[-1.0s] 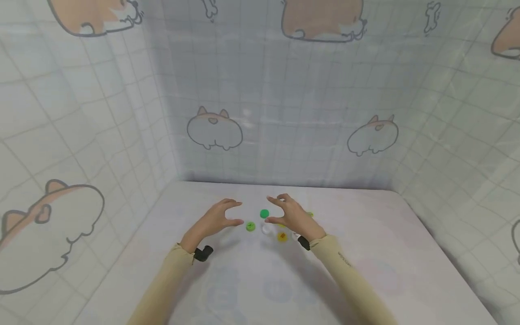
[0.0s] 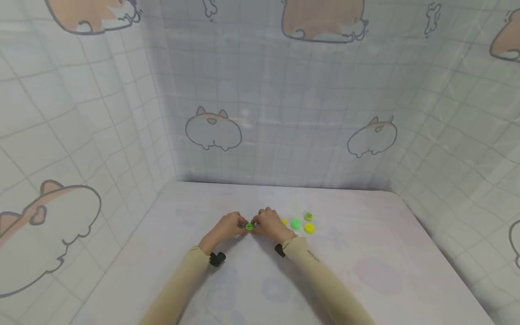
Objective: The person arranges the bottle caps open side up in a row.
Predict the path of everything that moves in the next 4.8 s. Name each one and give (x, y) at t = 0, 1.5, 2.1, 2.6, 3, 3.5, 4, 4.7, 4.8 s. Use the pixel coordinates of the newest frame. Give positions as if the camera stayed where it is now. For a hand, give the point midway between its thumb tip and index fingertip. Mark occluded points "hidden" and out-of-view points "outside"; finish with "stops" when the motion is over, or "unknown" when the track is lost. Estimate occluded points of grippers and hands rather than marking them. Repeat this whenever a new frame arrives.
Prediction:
lime green bottle cap: (249, 227) (251, 222) (248, 222) (248, 222) (249, 226) (250, 243) (252, 265) (254, 271) (254, 272)
left hand: (241, 232) (242, 225) (241, 226) (239, 226) (240, 230) (241, 248) (243, 270) (244, 277) (245, 277)
right hand: (244, 230) (244, 225) (243, 220) (241, 226) (242, 230) (244, 248) (247, 270) (248, 278) (248, 277)

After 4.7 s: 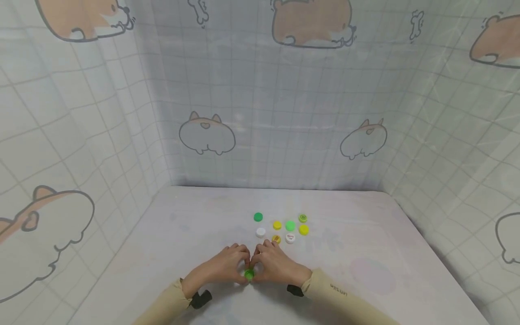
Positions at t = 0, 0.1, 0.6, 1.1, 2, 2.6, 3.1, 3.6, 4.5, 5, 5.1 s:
left hand: (239, 280) (240, 279) (248, 259) (254, 232) (254, 225) (255, 235) (254, 236) (255, 236) (258, 238) (258, 233) (258, 230)
right hand: (243, 280) (244, 279) (252, 258) (264, 235) (263, 225) (257, 235) (256, 238) (257, 237) (258, 238) (260, 233) (260, 232)

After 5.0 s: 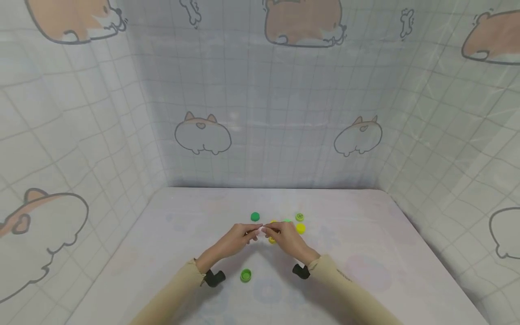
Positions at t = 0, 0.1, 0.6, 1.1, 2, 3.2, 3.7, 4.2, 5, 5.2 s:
plain white bottle cap: (262, 231) (262, 230) (262, 228) (264, 230) (261, 228) (261, 259) (261, 269) (260, 271) stops
left hand: (254, 231) (253, 228) (256, 230) (258, 232) (253, 232) (252, 264) (252, 275) (254, 276) (247, 238) (246, 230)
right hand: (255, 232) (255, 231) (257, 227) (257, 225) (255, 232) (257, 264) (256, 274) (255, 275) (263, 231) (259, 225)

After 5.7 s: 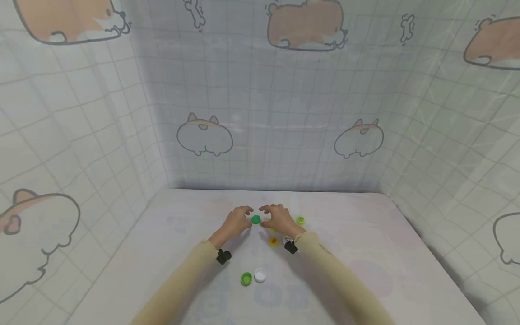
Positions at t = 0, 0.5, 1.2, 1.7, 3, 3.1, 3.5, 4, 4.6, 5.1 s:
dark green bottle cap: (256, 219) (256, 218) (254, 215) (256, 213) (253, 222) (254, 223) (252, 222) (253, 228) (254, 230) (262, 250)
left hand: (245, 219) (246, 223) (246, 219) (248, 216) (247, 223) (247, 224) (245, 225) (244, 231) (246, 236) (253, 255)
right hand: (252, 219) (251, 221) (249, 216) (250, 215) (248, 221) (248, 222) (245, 223) (246, 231) (248, 235) (256, 255)

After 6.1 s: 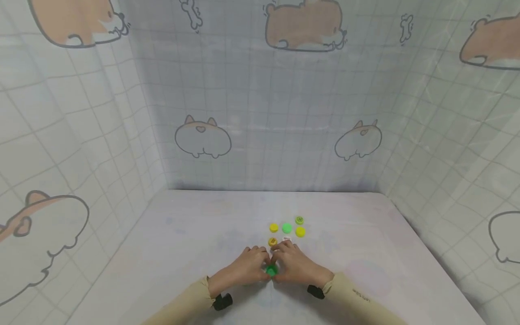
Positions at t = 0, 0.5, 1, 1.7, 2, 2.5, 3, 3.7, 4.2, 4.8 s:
golden yellow printed bottle cap: (273, 242) (273, 242) (273, 242) (273, 242) (273, 242) (275, 243) (275, 242) (276, 234) (275, 230) (272, 231)
left hand: (264, 276) (267, 275) (264, 251) (266, 238) (267, 241) (268, 247) (267, 246) (268, 237) stops
right hand: (265, 276) (266, 275) (271, 247) (273, 237) (271, 241) (269, 245) (269, 245) (268, 238) (269, 231) (266, 235)

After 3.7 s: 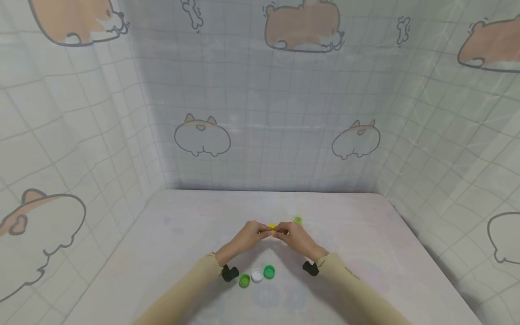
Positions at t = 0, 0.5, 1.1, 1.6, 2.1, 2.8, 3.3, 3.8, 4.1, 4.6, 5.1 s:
golden yellow printed bottle cap: (273, 232) (272, 228) (269, 229) (270, 231) (269, 232) (279, 248) (283, 264) (281, 272) stops
left hand: (266, 234) (265, 231) (263, 233) (262, 235) (262, 237) (272, 254) (277, 271) (274, 277) (273, 276) (266, 251) (264, 234)
right hand: (266, 236) (267, 229) (263, 232) (263, 234) (264, 237) (274, 253) (278, 269) (276, 277) (273, 275) (275, 242) (277, 228)

